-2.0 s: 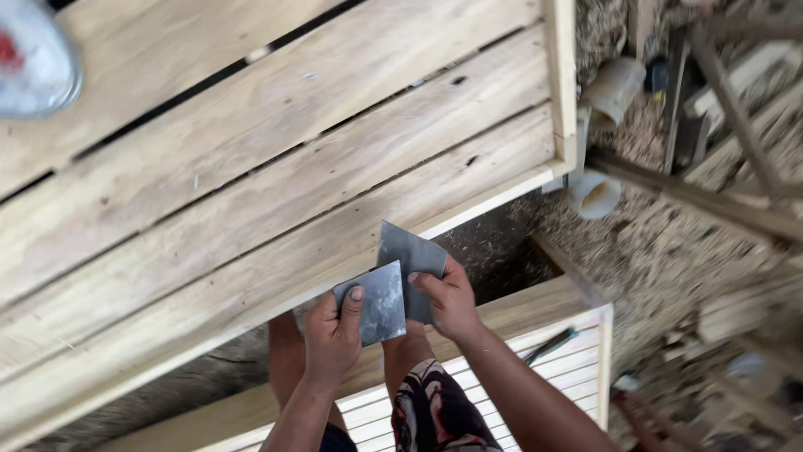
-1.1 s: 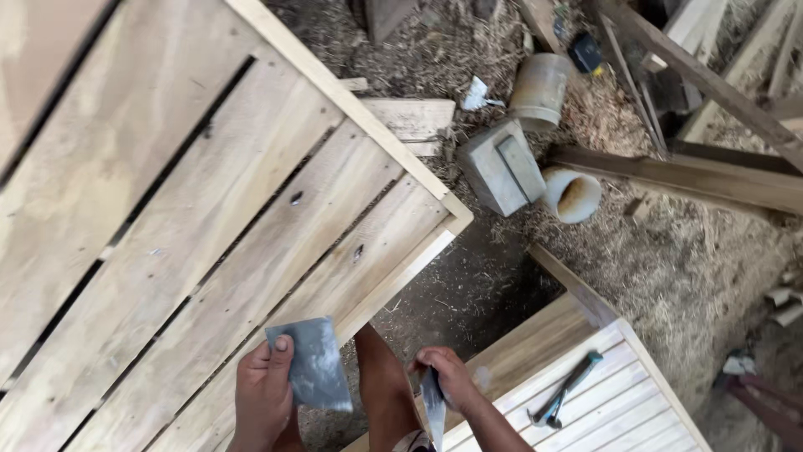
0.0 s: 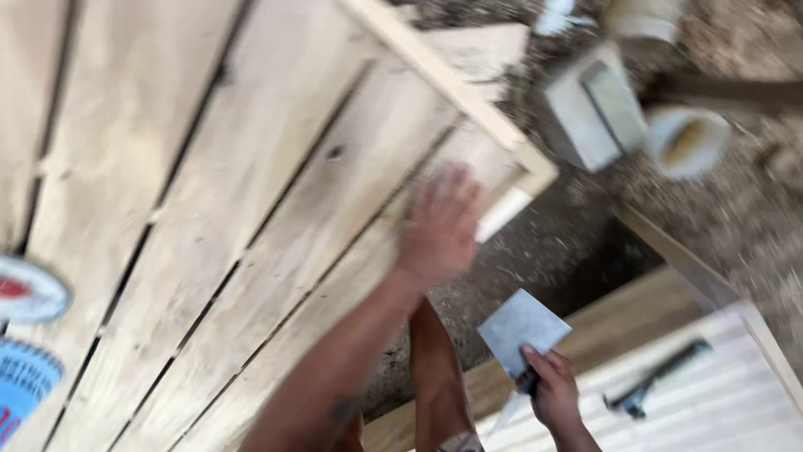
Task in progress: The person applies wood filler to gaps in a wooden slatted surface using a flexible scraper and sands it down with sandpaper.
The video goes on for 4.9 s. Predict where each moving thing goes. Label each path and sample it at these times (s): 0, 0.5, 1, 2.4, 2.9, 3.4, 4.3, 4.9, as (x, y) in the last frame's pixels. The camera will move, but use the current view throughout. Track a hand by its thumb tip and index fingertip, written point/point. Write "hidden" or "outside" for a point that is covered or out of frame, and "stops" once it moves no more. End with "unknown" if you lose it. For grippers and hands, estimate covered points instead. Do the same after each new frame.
small square metal scraper: (523, 331) (505, 308) (324, 373) (194, 398) (234, 373) (205, 377) outside outside
large rectangular metal scraper: (512, 404) (494, 392) (338, 448) outside (230, 447) (239, 436) outside outside
left hand: (469, 231)/(472, 193) (350, 365)/(356, 336) (252, 447)/(252, 447) outside/(267, 423) outside (255, 423)/(267, 401) outside outside
right hand: (530, 347)/(526, 359) (509, 336)/(505, 337) (336, 387)/(332, 401) (202, 423)/(207, 429) (252, 396)/(237, 390) (230, 405)/(209, 395) outside outside

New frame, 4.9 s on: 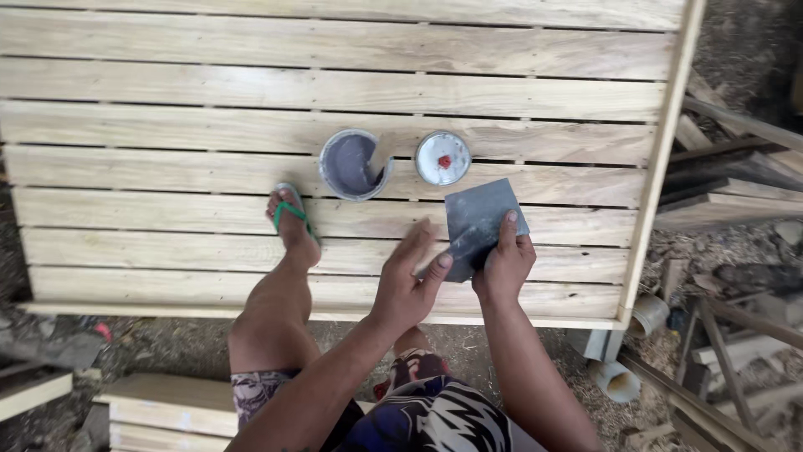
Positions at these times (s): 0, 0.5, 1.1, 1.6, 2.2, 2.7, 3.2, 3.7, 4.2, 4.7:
small square metal scraper: (486, 213) (496, 234) (623, 248) (562, 249) (468, 321) (459, 256) (411, 194) (388, 192) (397, 206) (484, 244)
large rectangular metal scraper: (473, 250) (470, 288) (569, 294) (417, 263) (381, 274) (415, 274) (267, 174) (258, 159) (259, 156) (294, 168)
flat wooden stir stick: (381, 153) (381, 153) (381, 153) (381, 153) (381, 153) (381, 153) (389, 158) (381, 156) (388, 162) (432, 169)
left hand: (442, 257)/(433, 231) (472, 266)/(465, 260) (461, 349)/(452, 340) (415, 229)/(435, 209) (358, 247)/(401, 203) (399, 264)/(407, 234) (248, 180)/(247, 154) (232, 168)/(237, 156) (233, 165)/(237, 151) (275, 158)/(283, 153)
right hand: (514, 217)/(496, 215) (525, 235)/(507, 236) (652, 266)/(625, 258) (590, 259)/(582, 237) (465, 322)/(445, 262) (468, 245)/(463, 220) (390, 158)/(397, 149) (375, 158)/(380, 156) (404, 166)/(406, 179) (501, 186)/(504, 198)

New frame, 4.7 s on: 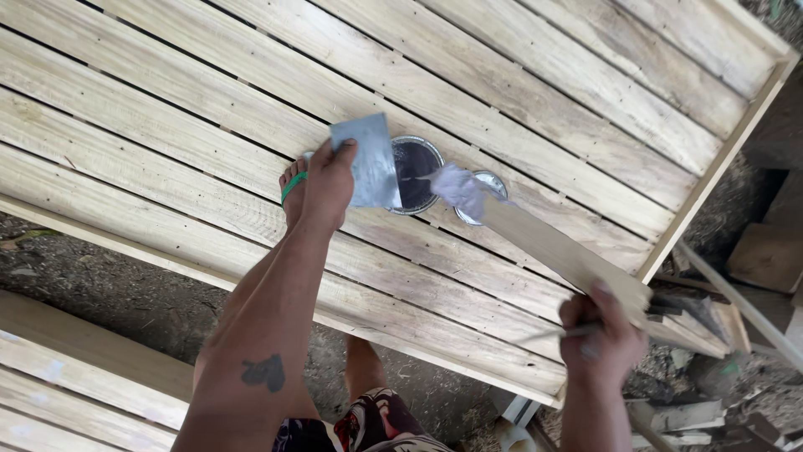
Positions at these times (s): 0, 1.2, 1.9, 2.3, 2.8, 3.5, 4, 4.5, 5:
small square metal scraper: (561, 334) hidden (632, 355) (697, 360) (552, 273) (484, 254) (483, 220) (488, 239) (673, 402)
large rectangular metal scraper: (365, 162) (430, 173) (449, 173) (466, 174) (340, 103) (396, 114) (381, 148) (402, 158) (557, 336)
flat wooden stir stick: (542, 241) (572, 305) (603, 246) (647, 225) (497, 208) (449, 181) stops
left hand: (354, 144)/(358, 140) (409, 134)/(428, 140) (422, 132)/(449, 127) (435, 133)/(461, 126) (301, 82)/(327, 69) (358, 90)/(390, 83) (347, 131)/(372, 129) (368, 155)/(390, 149) (519, 359)/(527, 310)
right hand: (601, 287)/(603, 300) (654, 398)/(639, 378) (693, 290)/(674, 331) (774, 294)/(731, 289) (567, 231)/(561, 241) (493, 254)/(492, 245) (483, 224)/(481, 213) (493, 234)/(493, 227) (664, 434)/(689, 416)

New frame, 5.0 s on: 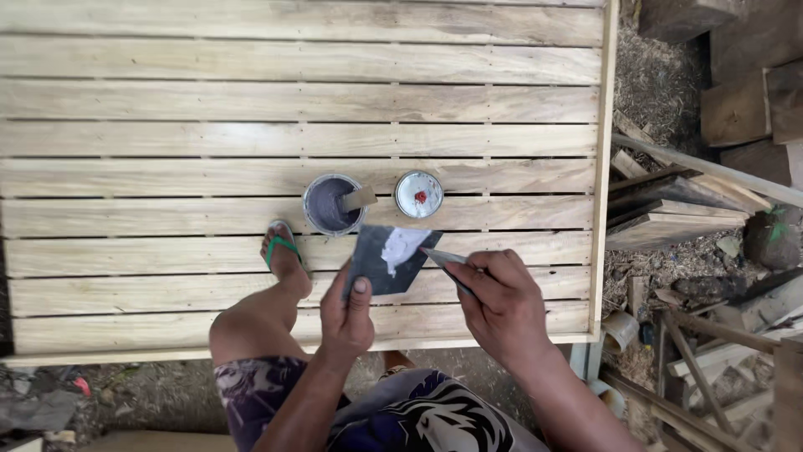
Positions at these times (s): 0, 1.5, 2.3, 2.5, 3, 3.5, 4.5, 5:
small square metal scraper: (447, 262) (582, 401) (594, 425) (608, 382) (620, 370) (616, 349) (598, 342) (578, 375)
large rectangular metal scraper: (390, 260) (475, 343) (489, 339) (501, 347) (503, 341) (492, 327) (488, 328) (478, 352)
left hand: (361, 284)/(368, 254) (448, 398)/(439, 336) (460, 386)/(456, 324) (466, 409)/(464, 350) (469, 402)/(469, 341) (462, 387)/(455, 319) (461, 385)/(448, 313) (454, 400)/(442, 329)
right hand: (461, 286)/(451, 265) (572, 410)/(577, 408) (597, 409)/(604, 418) (591, 403)/(601, 408) (604, 397)/(614, 399) (591, 388)/(583, 384) (578, 375)/(567, 374) (575, 392)/(562, 386)

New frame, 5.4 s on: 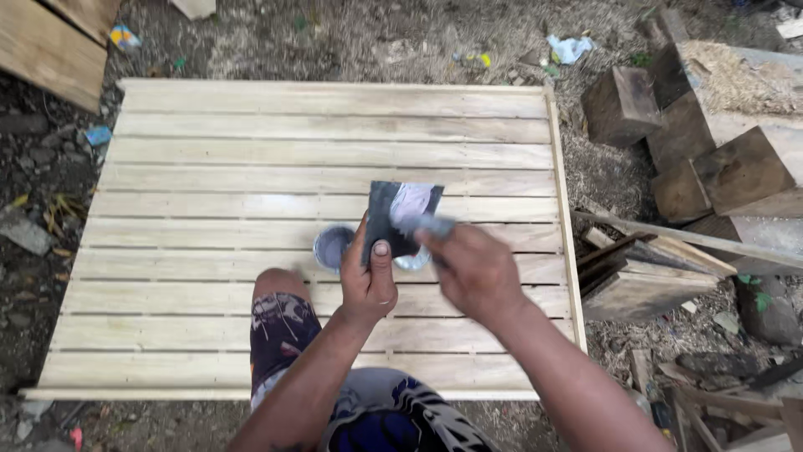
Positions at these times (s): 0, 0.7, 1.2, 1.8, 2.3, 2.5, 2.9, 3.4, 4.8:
small square metal scraper: (429, 227) (443, 241) (443, 237) (450, 226) (487, 265) (459, 257) (467, 290) (466, 345) outside
large rectangular metal scraper: (400, 220) (401, 231) (396, 225) (382, 225) (406, 262) (417, 270) (427, 305) (412, 364) outside
left hand: (380, 245)/(379, 208) (380, 253)/(379, 213) (372, 243)/(370, 208) (338, 228)/(363, 211) (368, 233)/(379, 226) (374, 246)/(387, 237) (392, 276)/(401, 267) (387, 329)/(395, 316) (585, 440)/(595, 431)
right hand: (441, 251)/(426, 234) (444, 258)/(432, 236) (455, 249)/(440, 228) (453, 240)/(452, 222) (480, 228)/(475, 192) (434, 251)/(444, 218) (472, 245)/(432, 220) (488, 279)/(422, 266) outside

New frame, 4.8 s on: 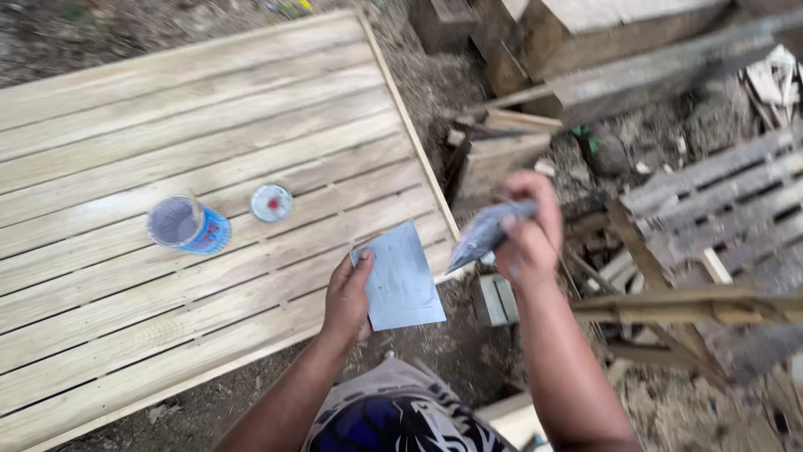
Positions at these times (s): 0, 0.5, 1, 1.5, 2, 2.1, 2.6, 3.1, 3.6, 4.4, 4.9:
small square metal scraper: (489, 234) (505, 284) (618, 307) (663, 268) (696, 239) (643, 233) (541, 281) (466, 275) (505, 236) (460, 257) (460, 258)
large rectangular metal scraper: (398, 277) (461, 257) (453, 205) (482, 230) (510, 232) (512, 229) (471, 238) (449, 231) (471, 225) (458, 203) (457, 201)
left hand: (371, 256)/(386, 250) (444, 235)/(453, 229) (434, 186)/(443, 179) (464, 218)/(462, 210) (497, 222)/(494, 219) (499, 218)/(498, 215) (461, 231)/(463, 227) (439, 223)/(448, 222) (466, 221)/(467, 223) (456, 199)/(452, 201) (455, 197)/(451, 201)
right hand: (498, 218)/(500, 195) (508, 238)/(499, 220) (607, 263)/(577, 285) (711, 259)/(677, 288) (693, 212)/(656, 243) (651, 207)/(621, 230) (530, 264)/(527, 272) (477, 262)/(462, 266) (501, 242)/(501, 234) (458, 261)/(457, 254) (460, 261)/(457, 255)

